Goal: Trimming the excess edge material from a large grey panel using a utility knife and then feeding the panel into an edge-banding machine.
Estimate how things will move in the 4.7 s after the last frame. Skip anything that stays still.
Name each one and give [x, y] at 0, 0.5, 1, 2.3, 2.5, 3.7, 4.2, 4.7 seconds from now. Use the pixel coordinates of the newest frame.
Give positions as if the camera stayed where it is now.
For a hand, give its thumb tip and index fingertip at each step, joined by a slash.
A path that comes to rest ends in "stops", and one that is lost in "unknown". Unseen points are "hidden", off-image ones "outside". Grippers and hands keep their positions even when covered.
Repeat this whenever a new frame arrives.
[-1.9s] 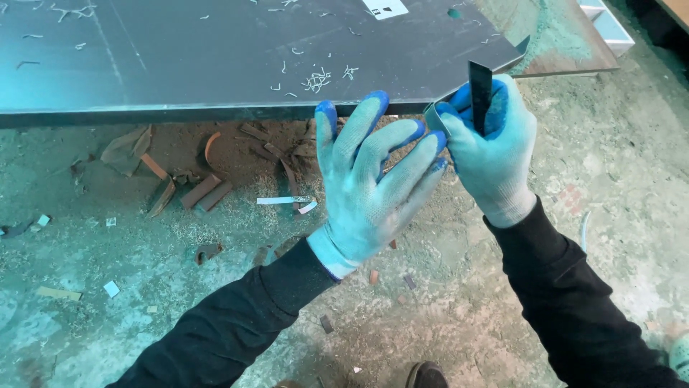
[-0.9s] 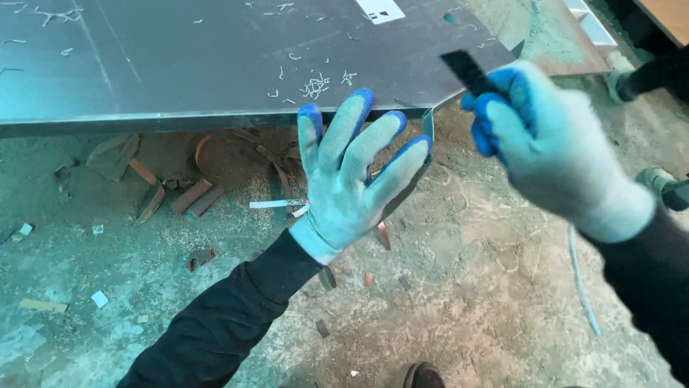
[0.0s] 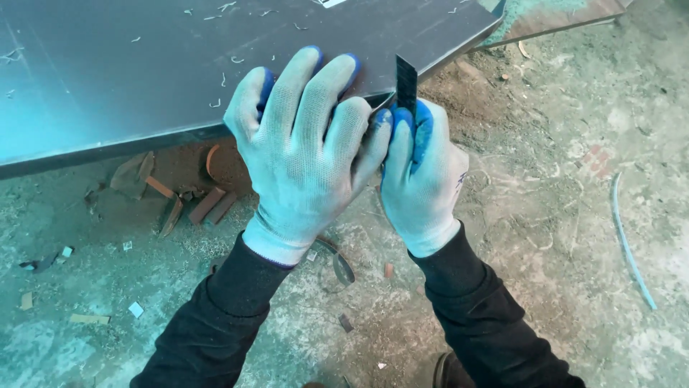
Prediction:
black utility knife blade: [407, 88] [404, 88] [405, 88] [358, 169] [360, 199] [445, 130] [443, 132] [386, 133]
left hand: [387, 112]/[357, 112] [329, 70]/[339, 64] [329, 70]/[341, 63] [331, 66]/[343, 57] [331, 73]/[337, 67] [339, 85]/[346, 65] [344, 80]/[351, 61] [340, 81]/[352, 63]
right hand: [405, 120]/[404, 106] [401, 119]/[396, 106] [403, 119]/[399, 108] [354, 180]/[359, 170] [365, 211]/[369, 199] [390, 112]/[401, 108] [394, 107]/[410, 104] [385, 107]/[394, 141]

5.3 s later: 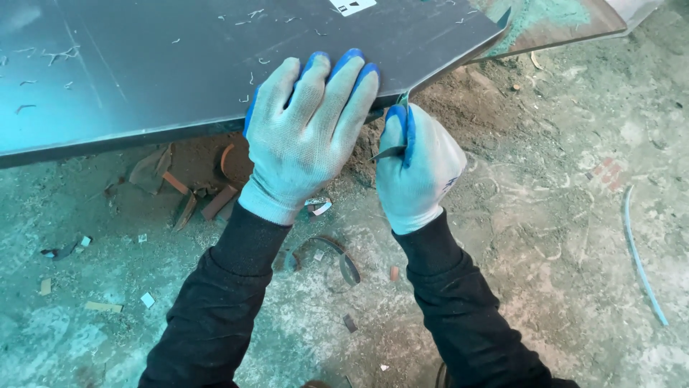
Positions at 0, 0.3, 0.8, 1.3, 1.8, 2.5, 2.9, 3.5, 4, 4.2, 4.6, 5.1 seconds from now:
black utility knife blade: [392, 153] [407, 150] [440, 82] hidden hidden [400, 73] [389, 69] [388, 68] [388, 71] [388, 78] [387, 91] [391, 86]
left hand: [366, 92]/[375, 73] [368, 88]/[375, 71] [397, 107]/[364, 115] [393, 89]/[364, 113] [378, 102]/[372, 119] [390, 108]/[386, 117] [392, 109]/[388, 113] [390, 110]/[388, 108] [395, 111]/[391, 126] [389, 113]/[388, 111] [381, 115]/[381, 103] [385, 116]/[384, 102]
right hand: [396, 120]/[394, 125] [397, 113]/[392, 111] [401, 107]/[403, 36] [402, 91]/[397, 50] [495, 73]/[433, 57] [406, 104]/[392, 108] [396, 100]/[400, 121] [396, 99]/[402, 122] [390, 106]/[404, 125] [392, 112]/[389, 117] [389, 121]/[391, 127] [390, 119]/[386, 117]

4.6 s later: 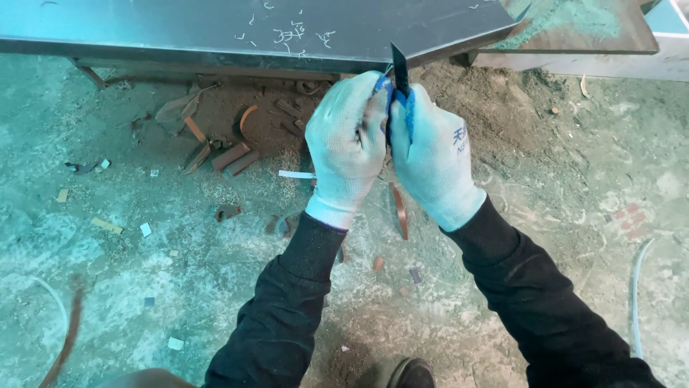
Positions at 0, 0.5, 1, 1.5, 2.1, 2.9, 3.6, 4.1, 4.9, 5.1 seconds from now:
black utility knife blade: [401, 73] [404, 67] [394, 84] [393, 95] [387, 145] [504, 50] [464, 41] [433, 33] [420, 46] [422, 48]
left hand: [382, 90]/[387, 80] [384, 92]/[389, 79] [376, 90]/[378, 95] [373, 105]/[384, 81] [356, 115]/[373, 94] [372, 84]/[374, 108] [370, 97]/[346, 87] [352, 41]/[381, 64] [365, 53]/[369, 99] [365, 52]/[366, 103]
right hand: [395, 103]/[398, 111] [395, 100]/[394, 99] [383, 112]/[382, 103] [379, 123]/[378, 115] [386, 153]/[379, 156] [449, 56]/[460, 66] [453, 68]/[425, 70] [436, 73]/[419, 33] [449, 80]/[434, 38] [448, 84]/[433, 40]

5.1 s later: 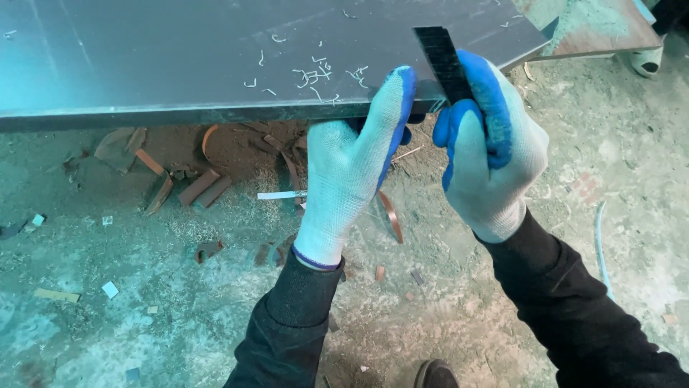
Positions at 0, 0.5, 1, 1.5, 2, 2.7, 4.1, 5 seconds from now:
black utility knife blade: [446, 68] [449, 70] [445, 74] [482, 84] [465, 80] [526, 70] [496, 21] [460, 90]
angled grey panel with white label: [248, 54] [248, 54] [248, 54] [248, 54] [248, 54] [253, 46] [121, 8] [133, 16]
left hand: [403, 84]/[399, 135] [394, 89]/[403, 116] [339, 84]/[410, 128] [337, 80]/[399, 117] [337, 102]/[325, 67] [438, 115]/[450, 96] [225, 89]/[244, 110] [360, 90]/[394, 44]
right hand: [476, 104]/[461, 61] [480, 109]/[469, 63] [476, 118]/[471, 71] [490, 123]/[503, 88] [475, 121]/[494, 80] [531, 108]/[552, 68] [511, 65]/[505, 10] [493, 103]/[480, 129]

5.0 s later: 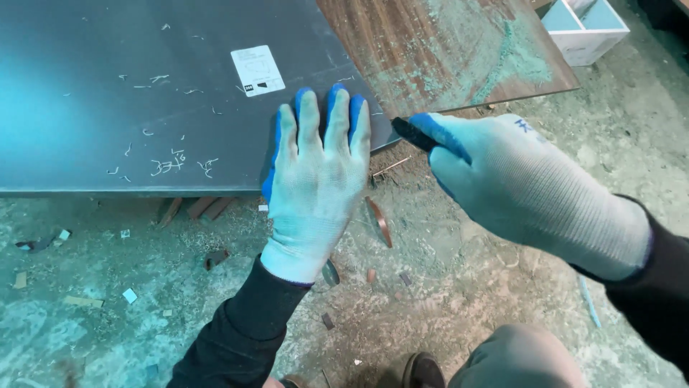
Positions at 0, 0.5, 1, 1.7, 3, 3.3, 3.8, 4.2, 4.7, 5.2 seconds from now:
black utility knife blade: [416, 135] [420, 127] [413, 134] [409, 128] [411, 117] [413, 128] [418, 138] [382, 208] [530, 118] outside
angled grey panel with white label: [178, 97] [178, 97] [178, 97] [178, 97] [178, 97] [178, 97] [178, 97] [178, 97] [148, 68] [17, 18]
left hand: [339, 134]/[363, 100] [357, 135]/[378, 103] [377, 145]/[385, 118] [371, 138]/[385, 117] [363, 129]/[396, 97] [369, 135]/[399, 104] [367, 138]/[401, 102] [364, 130]/[402, 105] [232, 207]/[201, 149] [240, 166]/[221, 93]
right hand: [439, 146]/[433, 164] [439, 127]/[402, 127] [454, 157]/[409, 118] [437, 138]/[405, 114] [447, 145]/[438, 133] [437, 160]/[437, 155] [431, 145]/[443, 204] [409, 207]/[409, 199] [563, 135]/[537, 116] outside/[395, 4]

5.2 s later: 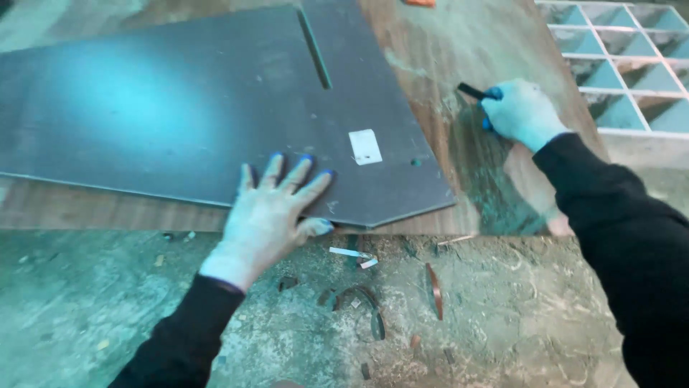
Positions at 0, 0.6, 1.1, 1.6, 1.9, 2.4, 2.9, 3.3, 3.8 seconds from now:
black utility knife blade: [475, 93] [458, 74] [458, 74] hidden hidden hidden hidden hidden hidden
angled grey panel with white label: [231, 119] [251, 91] [251, 91] [251, 91] [251, 91] hidden hidden hidden hidden
left hand: [332, 227]/[331, 172] outside/[164, 354] outside unknown
right hand: [487, 101]/[484, 109] [400, 232]/[399, 241] [67, 371]/[96, 376] outside outside unknown

